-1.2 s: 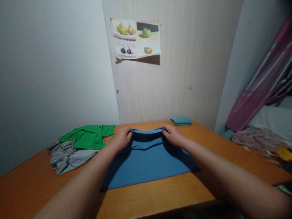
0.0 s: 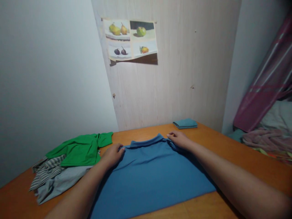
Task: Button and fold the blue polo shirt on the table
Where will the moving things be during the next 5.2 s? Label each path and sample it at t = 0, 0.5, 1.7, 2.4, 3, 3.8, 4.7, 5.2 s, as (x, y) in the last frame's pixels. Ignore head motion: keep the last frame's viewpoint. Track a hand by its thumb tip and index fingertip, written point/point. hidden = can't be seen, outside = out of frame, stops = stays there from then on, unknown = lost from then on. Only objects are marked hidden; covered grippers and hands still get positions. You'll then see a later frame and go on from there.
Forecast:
left hand: (124, 149)/(124, 148) (120, 154)/(120, 152) (114, 151)/(112, 152) (135, 151)/(137, 146) (134, 143)/(132, 146) (143, 146)/(143, 145) unknown
right hand: (167, 136)/(168, 136) (177, 147)/(176, 147) (184, 141)/(186, 142) (166, 152)/(164, 142) (162, 141)/(162, 142) (161, 142)/(159, 141) (165, 136)/(165, 140) unknown

